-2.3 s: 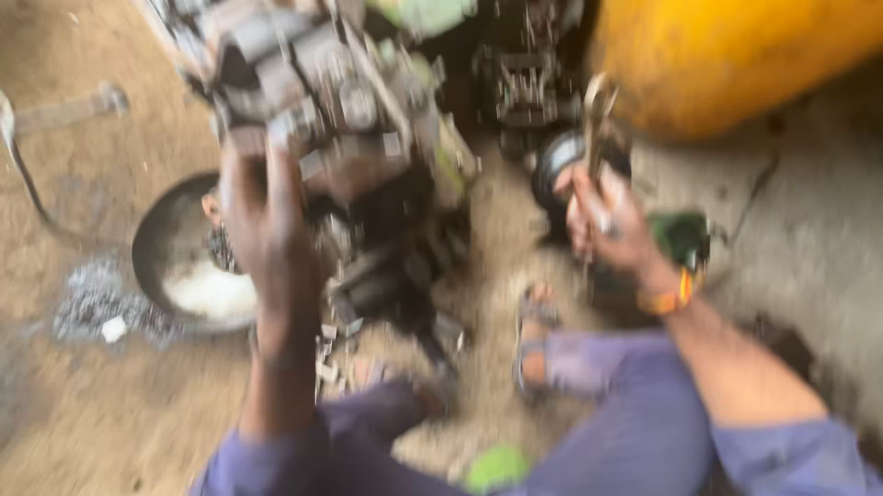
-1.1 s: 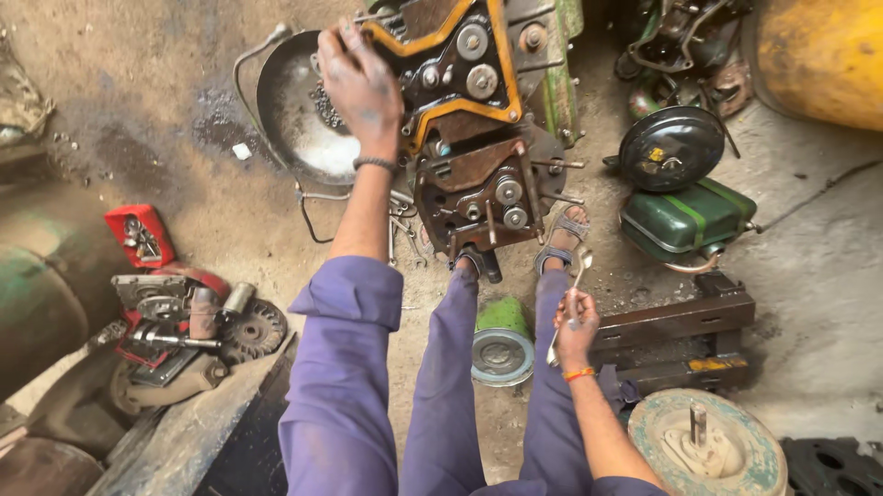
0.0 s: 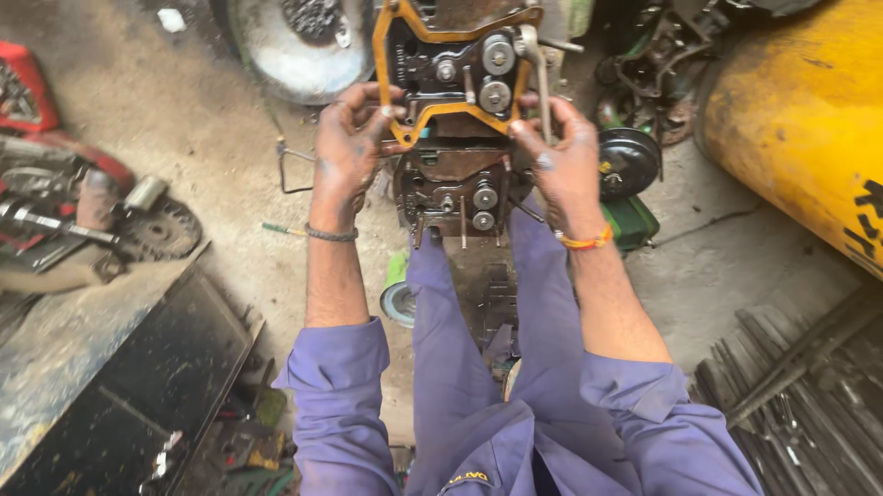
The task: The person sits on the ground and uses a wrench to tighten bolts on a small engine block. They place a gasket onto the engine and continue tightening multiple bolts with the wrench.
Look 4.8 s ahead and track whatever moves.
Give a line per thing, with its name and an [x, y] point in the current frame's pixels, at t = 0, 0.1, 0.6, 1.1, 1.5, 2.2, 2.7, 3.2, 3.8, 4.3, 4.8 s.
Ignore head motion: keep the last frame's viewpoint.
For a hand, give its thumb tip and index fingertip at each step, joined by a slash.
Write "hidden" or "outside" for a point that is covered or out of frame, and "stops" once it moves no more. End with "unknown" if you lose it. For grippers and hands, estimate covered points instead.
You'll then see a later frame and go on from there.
silver double-ended ring wrench: [544, 113] [542, 111] [572, 130] [580, 119] [570, 140] [565, 142] [576, 140] [638, 198] outside [646, 303] [582, 284]
orange-yellow gasket: [455, 72] [454, 73] [470, 70] [472, 83] [475, 103] [472, 112] [472, 114] [555, 89] hidden hidden hidden
left hand: [395, 108]/[399, 93] [395, 106]/[401, 90] [406, 98]/[414, 83] [411, 96]/[417, 78] [407, 98]/[412, 105] [400, 101]/[414, 104] [397, 103]/[407, 113] [428, 152]/[427, 122] [440, 162]/[427, 155] [422, 151]/[414, 144] [429, 155]/[422, 149]
right hand: [515, 125]/[526, 98] [513, 123]/[531, 83] [554, 119]/[549, 135] [549, 102]/[547, 94] [537, 118]/[540, 124] [538, 131]/[541, 120] [540, 139]/[543, 130] [624, 177]/[634, 168] outside [670, 273]/[645, 268] [587, 280]/[577, 259]

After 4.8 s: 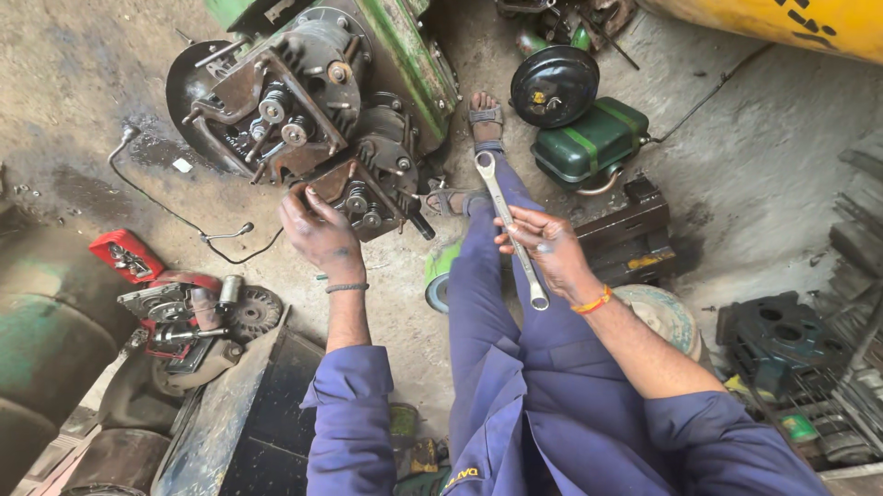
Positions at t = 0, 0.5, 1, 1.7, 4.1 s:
silver double-ended ring wrench: [512, 230] [503, 194] [438, 87] [413, 79] hidden
left hand: [310, 190]/[305, 188] [306, 189]/[297, 187] [302, 232]/[322, 232] [310, 240]/[330, 241] [306, 233]/[322, 238]
right hand: [510, 226]/[501, 209] [491, 188]/[493, 185] [413, 117]/[435, 105] [397, 110]/[406, 108] unknown

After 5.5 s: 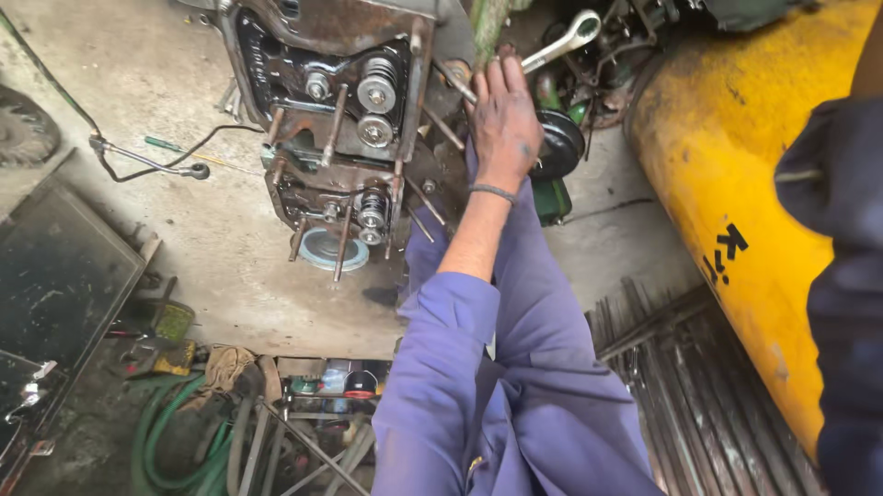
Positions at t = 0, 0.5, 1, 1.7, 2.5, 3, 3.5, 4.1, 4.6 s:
silver double-ended ring wrench: [517, 68] [519, 74] [509, 101] [492, 149] [487, 133] [477, 125] [495, 148] [508, 98] [510, 113]
left hand: [518, 95]/[505, 55] [528, 87]/[514, 66] [531, 102]/[529, 82] [530, 177]/[524, 148] [270, 169]/[228, 158] [271, 102]/[256, 97] [278, 139]/[272, 134] [289, 146]/[286, 139] [275, 142]/[270, 129]

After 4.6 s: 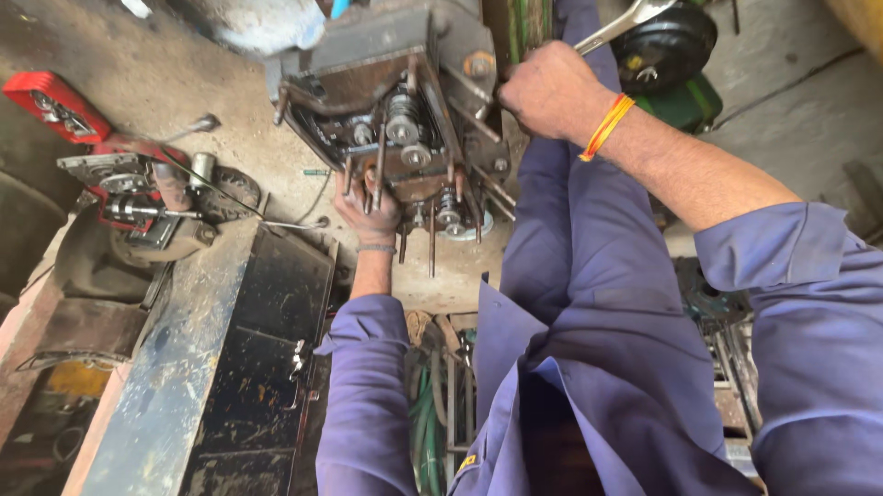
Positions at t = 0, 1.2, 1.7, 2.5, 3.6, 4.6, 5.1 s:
silver double-ended ring wrench: [579, 51] [581, 56] [578, 105] hidden [567, 122] [590, 60] [580, 88]
right hand: [520, 111]/[525, 102] [521, 96]/[506, 81] [565, 110]/[570, 98] unknown

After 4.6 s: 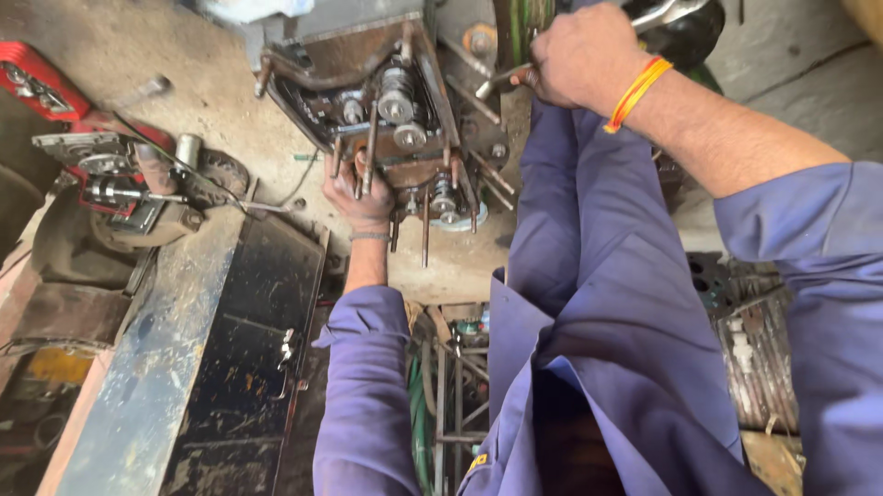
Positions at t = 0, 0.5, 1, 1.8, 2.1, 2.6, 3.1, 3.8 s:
silver double-ended ring wrench: [593, 43] [582, 73] [571, 100] [577, 98] [579, 98] [589, 63] outside [575, 50]
left hand: [361, 151]/[357, 140] [363, 150]/[361, 141] [364, 154]/[363, 145] [362, 148]/[362, 137] [364, 150]/[367, 143] [364, 148]/[361, 142] [379, 120]/[374, 118] [374, 112]/[365, 111]
right hand: [523, 84]/[556, 65] [500, 67]/[517, 49] [513, 106]/[550, 94] unknown

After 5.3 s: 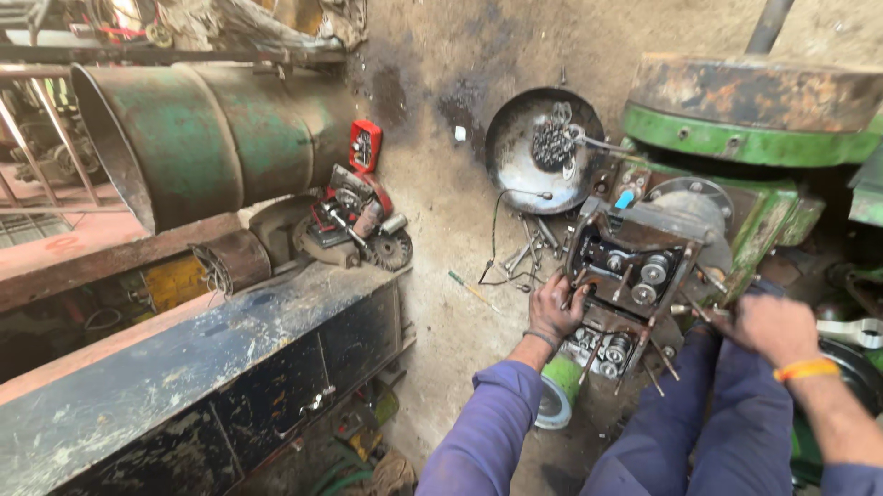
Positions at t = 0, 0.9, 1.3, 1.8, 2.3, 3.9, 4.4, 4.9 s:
silver double-ended ring wrench: [773, 322] [758, 361] [713, 394] [803, 373] [617, 290] [586, 264] stops
right hand: [703, 317]/[746, 318] [703, 330]/[725, 336] [700, 369]/[702, 368] [800, 374]/[796, 351] [601, 324]/[634, 287] unknown

